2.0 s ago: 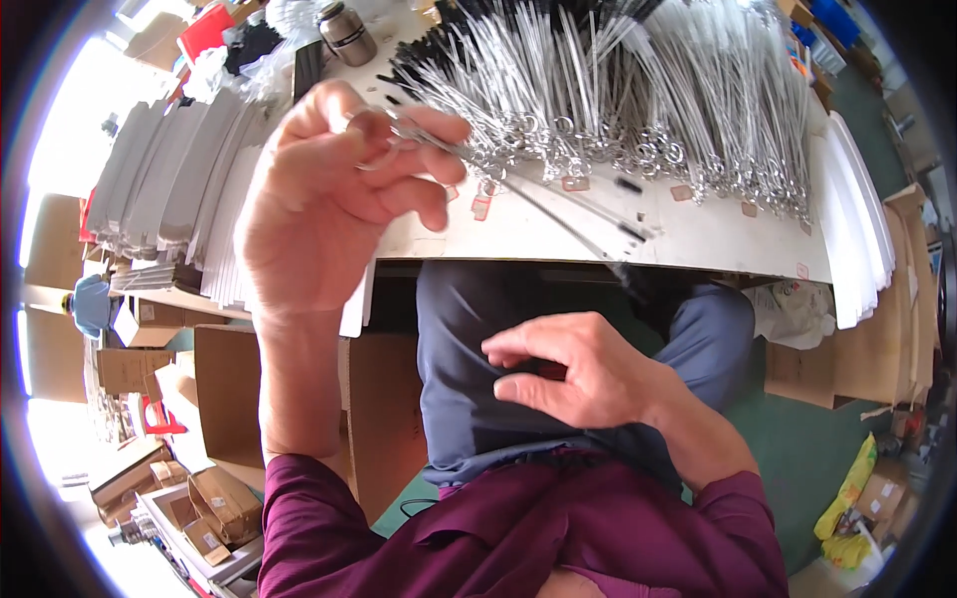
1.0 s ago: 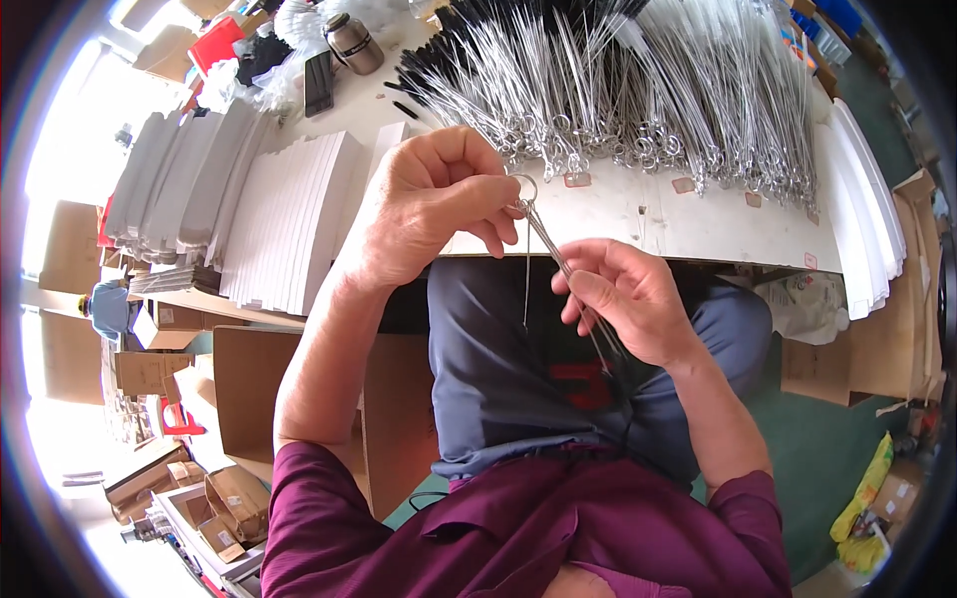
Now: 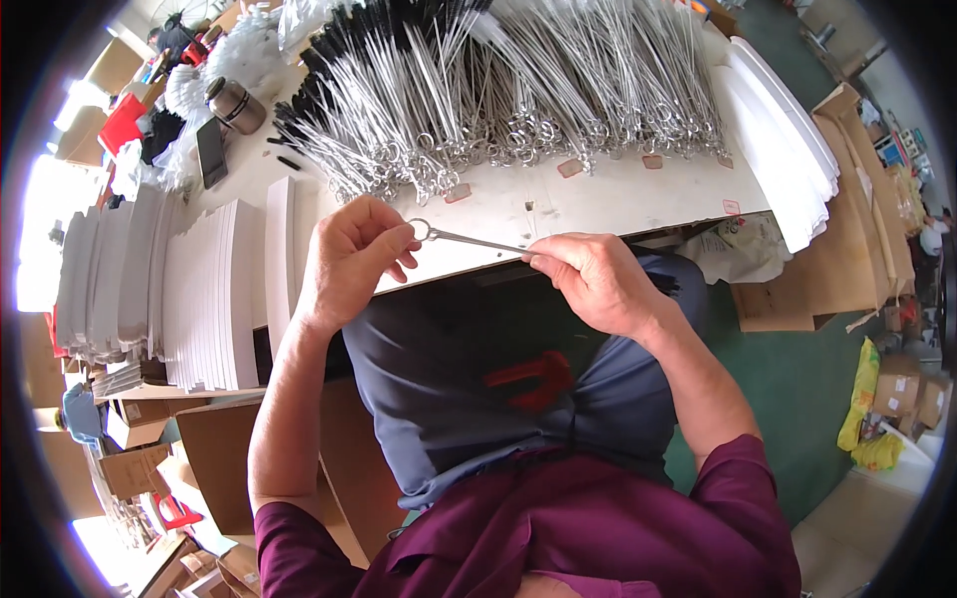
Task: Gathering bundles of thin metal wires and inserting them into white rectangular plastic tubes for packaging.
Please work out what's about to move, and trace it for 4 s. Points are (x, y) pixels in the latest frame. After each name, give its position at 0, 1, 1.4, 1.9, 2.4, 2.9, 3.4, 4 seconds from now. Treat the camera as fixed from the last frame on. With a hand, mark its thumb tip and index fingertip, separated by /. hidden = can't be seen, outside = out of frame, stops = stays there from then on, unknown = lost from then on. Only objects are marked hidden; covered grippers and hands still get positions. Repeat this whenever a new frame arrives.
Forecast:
ring-bound set of black-bristled wire brushes: (546, 259) (680, 220) (677, 220) (678, 207) (666, 128) (629, 114) (653, 104) (644, 103)
ring-bound set of white-bristled wire brushes: hidden hidden hidden hidden (567, 73) (537, 75) (566, 35) outside
left hand: (403, 227)/(401, 232) (586, 145)/(577, 133) (624, 150)/(604, 140) (608, 136)/(599, 134) (602, 128)/(591, 124) (573, 140)/(565, 139) (548, 97)/(540, 97) unknown
right hand: (538, 262)/(536, 257) (659, 175)/(658, 174) (656, 173)/(658, 173) (657, 175)/(659, 177) (654, 119)/(651, 138) (596, 90)/(597, 106) (636, 92)/(643, 114) (631, 96)/(647, 119)

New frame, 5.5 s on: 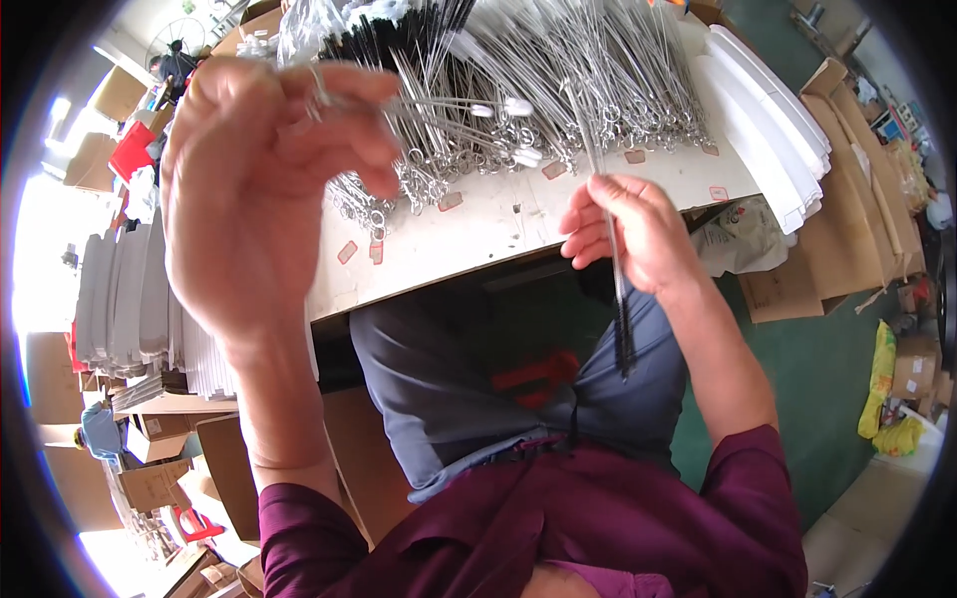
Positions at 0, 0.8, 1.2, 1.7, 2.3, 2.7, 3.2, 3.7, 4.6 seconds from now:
ring-bound set of black-bristled wire brushes: (606, 224) (569, 252) (567, 242) (501, 260) (516, 276) (507, 291) (491, 326) (489, 337) (475, 326)
ring-bound set of white-bristled wire brushes: (419, 112) (568, 259) (566, 242) (497, 258) (512, 274) (504, 290) (487, 326) (483, 337) (472, 327)
long narrow white box: (291, 284) (291, 284) (291, 284) (291, 284) (291, 284) (294, 301) (253, 286) (277, 274) (329, 286)
left hand: (237, 101)/(295, 84) (583, 402)/(571, 400) (556, 358)/(553, 344) (504, 241)/(508, 262) (349, 283)/(317, 272) (310, 327)/(285, 320) (280, 288)/(283, 267) (312, 270)/(318, 247) (350, 279)/(378, 263)
right hand: (599, 170)/(575, 203) (567, 194)/(536, 204) (555, 202)/(525, 218) (521, 258)/(526, 283) (517, 278)/(512, 295) (506, 291)/(504, 306) (487, 320)/(493, 338) (486, 336)/(495, 346) (478, 329)/(482, 317)

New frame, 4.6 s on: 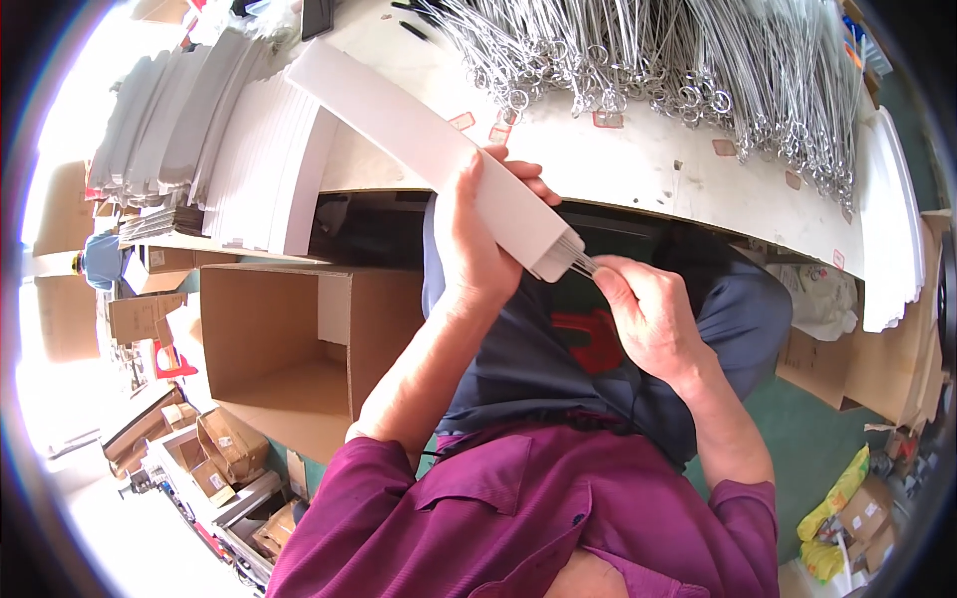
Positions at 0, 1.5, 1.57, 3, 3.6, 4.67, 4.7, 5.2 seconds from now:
ring-bound set of black-bristled wire brushes: (589, 269) (624, 274) (639, 271) (611, 260) (605, 264) hidden hidden hidden
ring-bound set of white-bristled wire brushes: (585, 269) (603, 285) (604, 284) (618, 276) (614, 278) hidden hidden hidden
long narrow white box: (434, 154) (517, 297) (519, 297) (542, 298) (541, 301) (542, 309) (542, 309) (549, 314)
left hand: (469, 156)/(503, 151) (537, 317)/(537, 268) (538, 319)/(536, 271) (555, 314)/(551, 267) (552, 316)/(553, 271) (562, 333)/(572, 253) (562, 333)/(574, 253) (566, 330)/(578, 280)
right hand: (595, 276)/(597, 262) (661, 279)/(666, 216) (685, 270)/(683, 220) (648, 270)/(641, 258) (633, 270)/(623, 263) (604, 303)/(586, 291) stops

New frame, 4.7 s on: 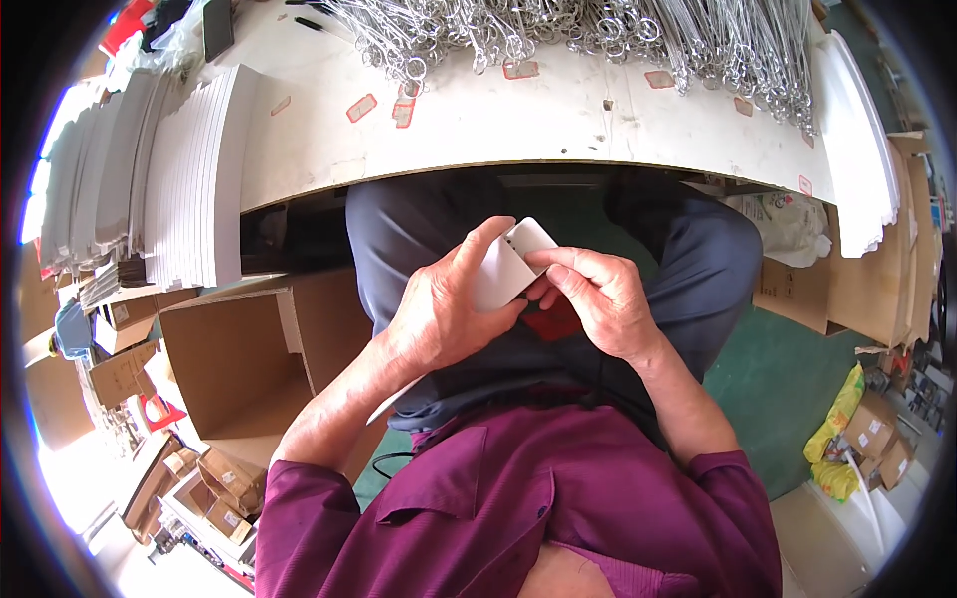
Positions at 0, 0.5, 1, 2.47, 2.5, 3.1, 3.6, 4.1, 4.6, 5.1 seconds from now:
long narrow white box: (481, 287) (493, 289) (497, 285) (492, 286) (491, 285) (447, 319) (229, 185) (238, 164) stops
left hand: (512, 306)/(507, 220) (516, 302)/(518, 247) (521, 301)/(503, 230) (517, 294)/(497, 246) (517, 295)/(497, 246) (509, 311)/(487, 259) (272, 163)/(258, 163) (325, 137)/(313, 113) (348, 111)/(342, 98) (343, 115)/(339, 104)
right hand: (549, 270)/(527, 260) (542, 269)/(533, 265) (531, 260)/(531, 274) (510, 287)/(514, 243) (510, 289)/(514, 242) (539, 246)/(536, 212) (593, 120)/(593, 111) (585, 125)/(587, 126) (828, 203)/(851, 191) (833, 214)/(857, 205)

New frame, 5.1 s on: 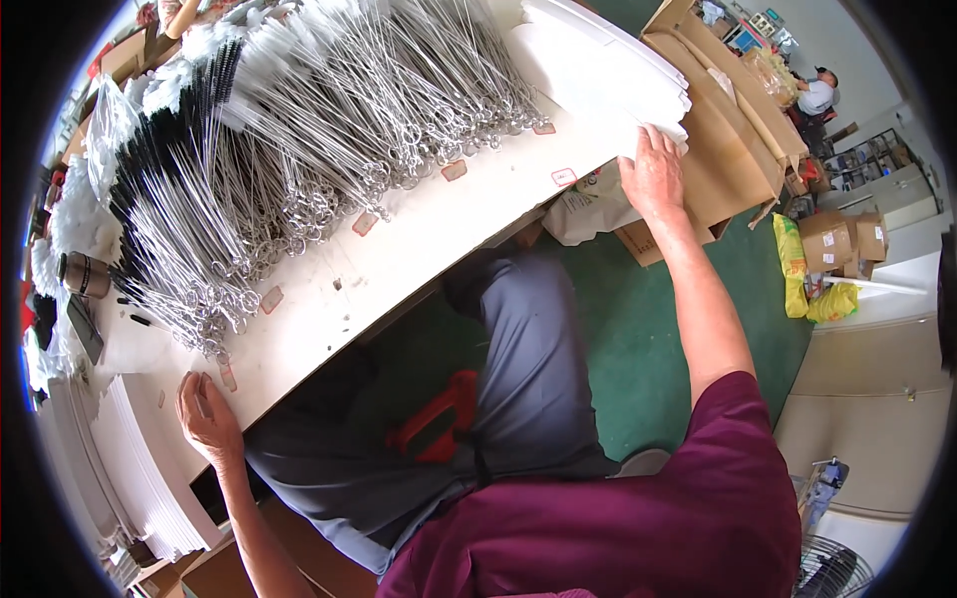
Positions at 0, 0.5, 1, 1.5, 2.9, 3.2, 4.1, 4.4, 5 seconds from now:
long narrow white box: (606, 78) (599, 75) (289, 369) (278, 397) (277, 408) (275, 402) (280, 397) (283, 393) (278, 376)
left hand: (203, 384)/(195, 375) (199, 386)/(190, 380) (313, 418)/(269, 374) (333, 389)/(292, 327) (334, 380)/(298, 330) (337, 381)/(303, 332) (339, 382)/(310, 334) (342, 376)/(305, 329) (314, 383)/(270, 337)
right hand: (626, 157)/(641, 128) (640, 135)/(659, 110) (411, 343)/(356, 302) (375, 357)/(337, 322) (362, 343)/(362, 315) (363, 334)/(368, 319) (368, 348)/(341, 296) (359, 356)/(324, 313) (345, 352)/(312, 307)

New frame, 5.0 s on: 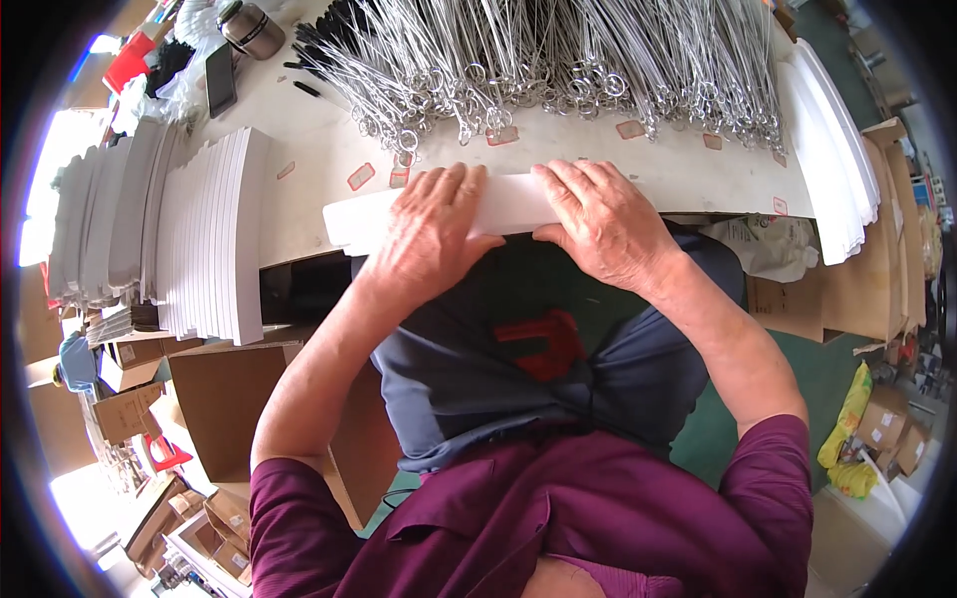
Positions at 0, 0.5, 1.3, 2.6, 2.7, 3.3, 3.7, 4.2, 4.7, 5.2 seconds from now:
long narrow white box: (471, 208) (474, 187) (500, 194) (486, 314) (489, 317) (466, 347) (465, 351) (471, 348) stops
left hand: (489, 237)/(478, 169) (479, 214)/(460, 164) (427, 253)/(395, 183) (505, 335)/(490, 271) (513, 336)/(499, 264) (525, 329)/(519, 280) (527, 325)/(510, 269) (528, 325)/(507, 270) (522, 326)/(504, 282) (513, 330)/(503, 287)
right hand: (546, 226)/(546, 167) (553, 199)/(546, 154) (584, 216)/(597, 149) (548, 290)/(542, 276) (550, 289)/(539, 288) (525, 310)/(525, 289) (527, 306)/(529, 277) (523, 289)/(527, 290) (519, 292)/(528, 290) (525, 286)/(530, 299)

